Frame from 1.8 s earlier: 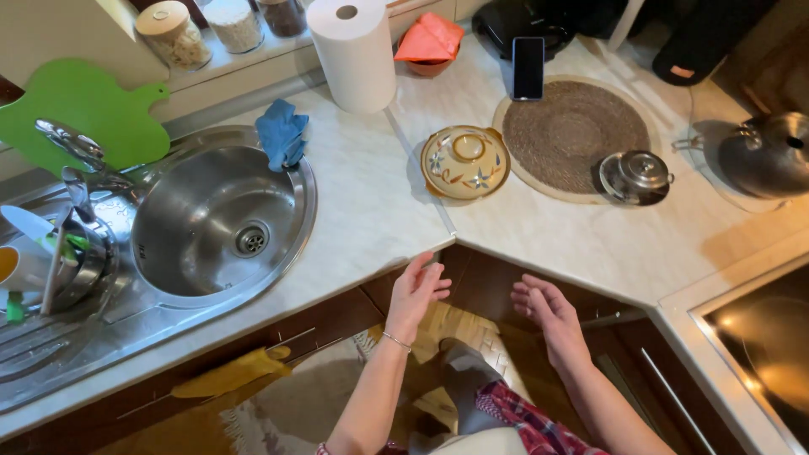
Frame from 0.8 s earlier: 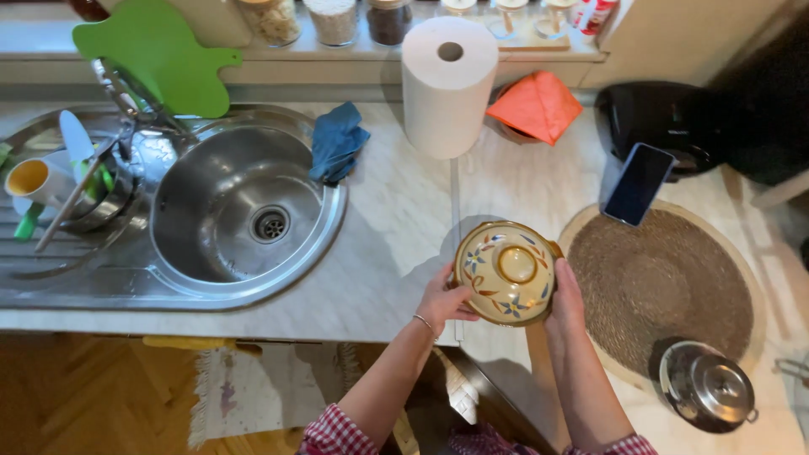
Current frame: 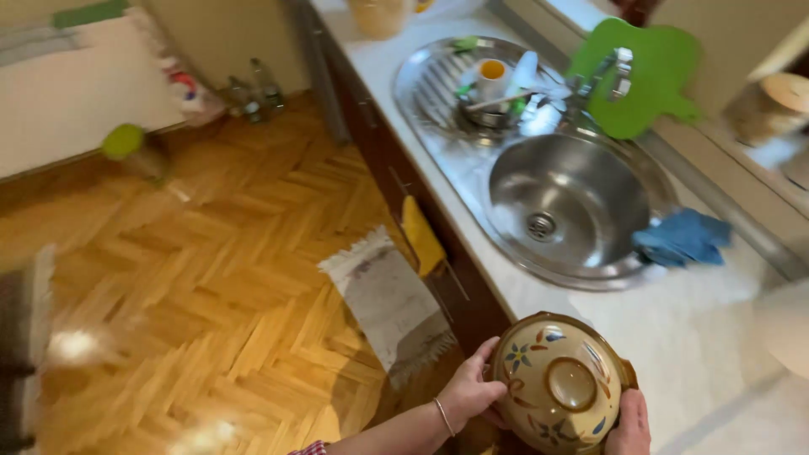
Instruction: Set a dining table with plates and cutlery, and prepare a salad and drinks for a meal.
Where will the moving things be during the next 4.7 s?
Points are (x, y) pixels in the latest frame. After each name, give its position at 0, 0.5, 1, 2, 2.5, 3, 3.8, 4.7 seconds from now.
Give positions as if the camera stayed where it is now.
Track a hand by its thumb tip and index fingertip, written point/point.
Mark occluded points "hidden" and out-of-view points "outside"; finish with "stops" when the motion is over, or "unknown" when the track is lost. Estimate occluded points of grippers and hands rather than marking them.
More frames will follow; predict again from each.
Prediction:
floral ceramic pot with lid: (560, 384) (273, 392) outside outside outside outside outside outside
left hand: (505, 388)/(507, 339) (261, 434)/(260, 383) outside outside outside outside outside outside

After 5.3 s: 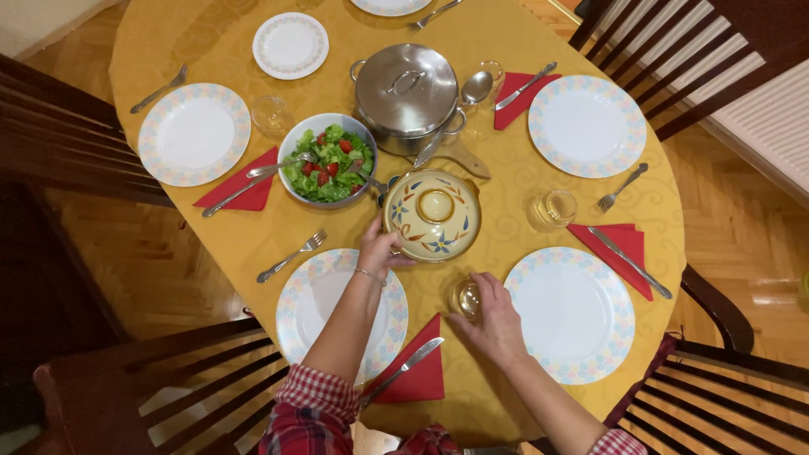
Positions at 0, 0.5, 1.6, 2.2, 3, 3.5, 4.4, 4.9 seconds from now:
left hand: (401, 242)/(384, 211) (395, 239)/(381, 209) (398, 209)/(396, 216) (384, 195)/(388, 210) (380, 196)/(386, 211) (465, 339)/(461, 315) outside/(534, 430) outside/(535, 437)
right hand: (453, 315)/(473, 275) (477, 233)/(483, 227) (478, 175)/(471, 199) (474, 183)/(471, 199) (471, 172)/(470, 195) (658, 315)/(658, 299) (669, 351)/(661, 356) (669, 350)/(658, 351)

